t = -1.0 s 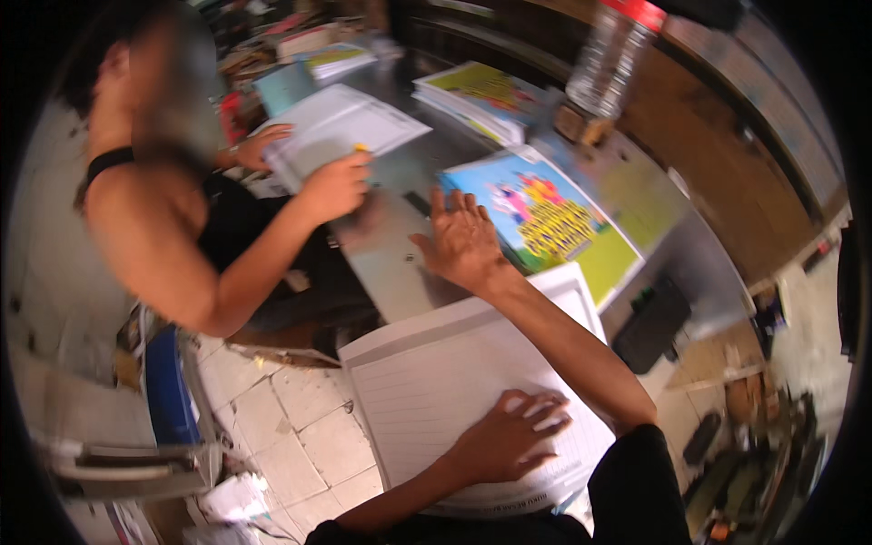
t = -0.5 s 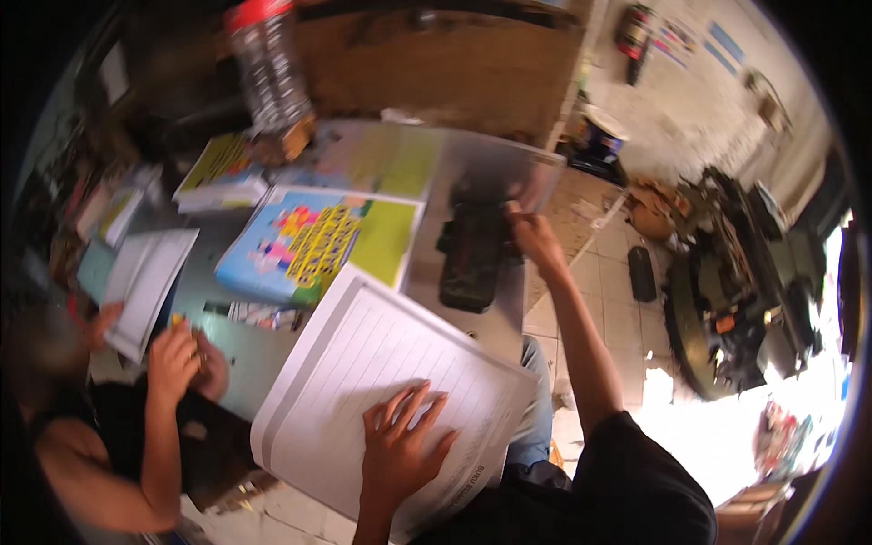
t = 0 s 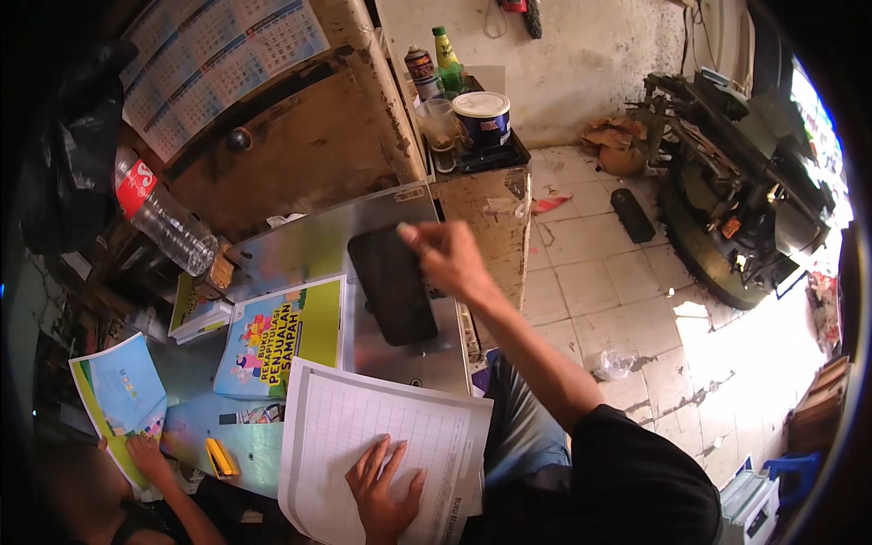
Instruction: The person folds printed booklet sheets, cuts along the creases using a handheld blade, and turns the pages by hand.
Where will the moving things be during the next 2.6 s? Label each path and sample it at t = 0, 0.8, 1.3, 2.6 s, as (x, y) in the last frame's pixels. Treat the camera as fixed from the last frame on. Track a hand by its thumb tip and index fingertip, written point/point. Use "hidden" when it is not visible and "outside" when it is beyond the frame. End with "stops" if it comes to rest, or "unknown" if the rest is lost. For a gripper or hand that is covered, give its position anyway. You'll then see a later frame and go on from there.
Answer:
black smartphone: (392, 285) (435, 107) (442, 120) (441, 130)
white printed booklet sheets: (381, 456) (382, 459) (377, 463) (378, 426)
left hand: (420, 476)/(401, 449) (415, 481)/(396, 453) (411, 484)/(393, 454) (450, 430)/(434, 386)
right hand: (404, 227)/(412, 243) (449, 65)/(441, 65) (449, 83)/(449, 87) (434, 113)/(449, 100)

